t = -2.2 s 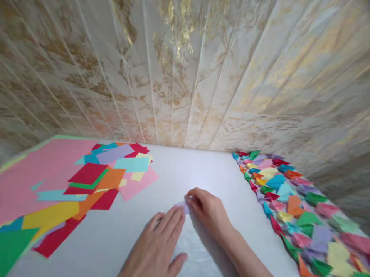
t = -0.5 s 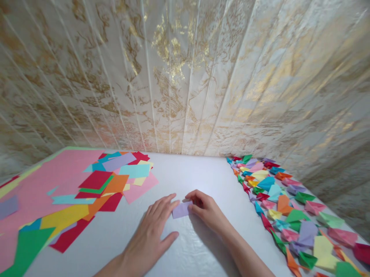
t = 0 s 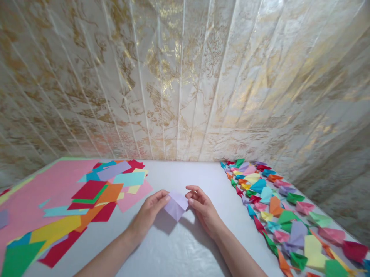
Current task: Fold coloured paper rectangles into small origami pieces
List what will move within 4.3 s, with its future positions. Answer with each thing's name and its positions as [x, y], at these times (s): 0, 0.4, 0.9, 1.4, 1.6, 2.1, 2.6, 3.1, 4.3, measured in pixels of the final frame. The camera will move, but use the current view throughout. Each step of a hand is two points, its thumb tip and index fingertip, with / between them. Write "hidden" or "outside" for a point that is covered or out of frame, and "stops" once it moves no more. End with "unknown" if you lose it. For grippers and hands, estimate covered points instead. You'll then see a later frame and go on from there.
small lavender origami paper: [176, 205] [170, 216] [176, 199] [176, 201] [174, 205] [172, 208] [172, 214] [170, 212] [175, 213]
left hand: [172, 195]/[173, 204] [171, 203]/[170, 209] [172, 206]/[170, 194] [174, 207]/[174, 207] [174, 204]/[172, 204] [177, 207]/[171, 194] [178, 212]/[175, 202] [173, 203]/[173, 201] [170, 208]/[171, 212]
right hand: [189, 199]/[186, 190] [177, 213]/[175, 203] [184, 204]/[180, 202] [183, 205]/[181, 209] [183, 205]/[181, 203] [182, 206]/[181, 208] [178, 209]/[177, 212] [179, 208]/[177, 211] [179, 208]/[178, 207]

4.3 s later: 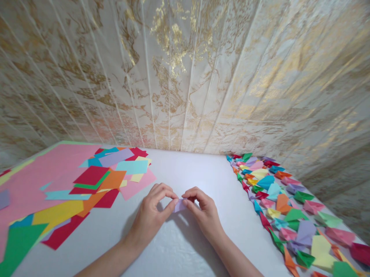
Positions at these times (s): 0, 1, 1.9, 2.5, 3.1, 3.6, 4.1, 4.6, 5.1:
left hand: [175, 199]/[176, 204] [177, 201]/[176, 208] [177, 202]/[177, 209] [181, 202]/[180, 208] [184, 208]/[179, 215] [182, 208]/[180, 218] [182, 204]/[178, 222] [176, 222]/[188, 219] [174, 223]/[190, 214]
right hand: [185, 200]/[183, 199] [186, 203]/[182, 197] [184, 201]/[184, 200] [177, 204]/[184, 203] [183, 196]/[186, 203] [181, 199]/[183, 205] [184, 195]/[183, 204] [190, 200]/[185, 202] [190, 206]/[187, 210]

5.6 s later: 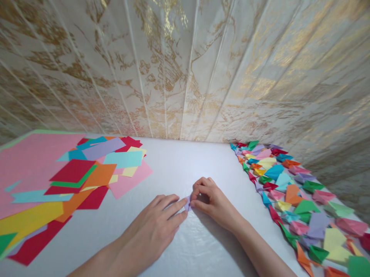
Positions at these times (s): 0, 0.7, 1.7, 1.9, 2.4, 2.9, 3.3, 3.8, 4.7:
small lavender origami paper: [188, 203] [189, 202] [188, 203] [188, 206] [183, 209] stops
left hand: [177, 224]/[192, 216] [182, 225]/[193, 213] [180, 236]/[194, 207] [178, 235]/[193, 204] [174, 222]/[185, 215] [181, 214]/[183, 216] [186, 208]/[183, 214] [183, 213]/[183, 217] [179, 205]/[180, 214]
right hand: [191, 202]/[192, 204] [195, 198]/[191, 194] [198, 198]/[193, 191] [192, 208]/[190, 193] [193, 217]/[185, 220] [194, 224]/[180, 219] stops

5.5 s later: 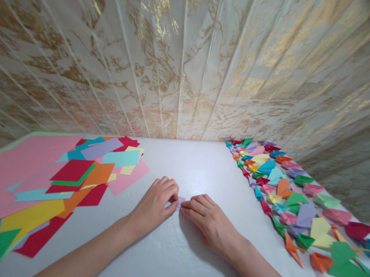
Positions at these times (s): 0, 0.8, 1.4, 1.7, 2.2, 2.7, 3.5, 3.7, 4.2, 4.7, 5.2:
small lavender origami paper: [180, 203] [178, 203] [178, 207] [176, 212] [185, 200] [182, 210] [179, 206] stops
left hand: [174, 199]/[174, 204] [176, 199]/[179, 200] [172, 203]/[179, 205] [174, 205]/[180, 209] [171, 196]/[181, 197] [168, 217]/[184, 211] [170, 219]/[182, 217] [170, 220]/[180, 221] [170, 220]/[181, 219] [170, 220]/[182, 217] [171, 221]/[182, 216]
right hand: [190, 217]/[178, 216] [187, 215]/[175, 215] [204, 208]/[191, 207] [188, 219]/[184, 207] [192, 201]/[186, 207] [190, 213]/[180, 209] [185, 207]/[186, 212] [185, 207]/[186, 212] [185, 206]/[185, 211] [191, 205]/[186, 202] [188, 210]/[182, 196]

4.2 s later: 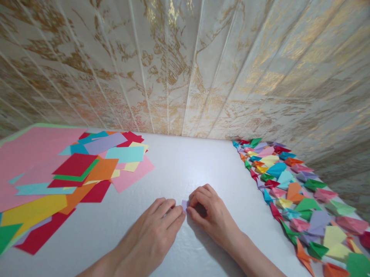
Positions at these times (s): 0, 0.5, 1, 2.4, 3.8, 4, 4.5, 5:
small lavender origami paper: [185, 206] [186, 207] [186, 206] [184, 215] [184, 212] stops
left hand: [175, 222]/[186, 221] [175, 222]/[188, 218] [176, 223]/[188, 217] [179, 221]/[183, 216] [178, 209]/[179, 217] [178, 209]/[178, 217] [176, 208]/[178, 215] [179, 209]/[183, 212]
right hand: [191, 207]/[192, 212] [197, 206]/[193, 203] [194, 211]/[188, 196] [196, 226]/[186, 225] [198, 227]/[184, 226] [199, 226]/[184, 228] [199, 226]/[185, 228] [196, 227]/[182, 227]

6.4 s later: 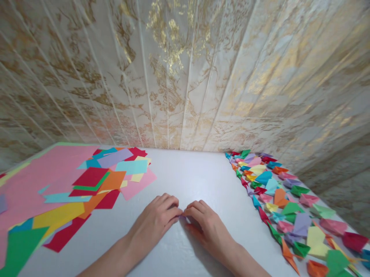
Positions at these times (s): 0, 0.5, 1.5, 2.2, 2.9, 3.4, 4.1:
small lavender origami paper: [182, 215] [174, 203] [169, 198] [176, 199] [176, 199] [177, 201] [176, 205]
left hand: [177, 217]/[183, 218] [173, 204]/[172, 205] [166, 196]/[165, 202] [176, 201]/[176, 199] [175, 200]/[175, 202] [172, 202]/[173, 205] [170, 202]/[172, 205]
right hand: [190, 225]/[180, 220] [179, 203]/[177, 207] [186, 198]/[182, 203] [181, 198]/[181, 204] [182, 196]/[182, 202] [179, 203]/[178, 197] [185, 204]/[182, 205]

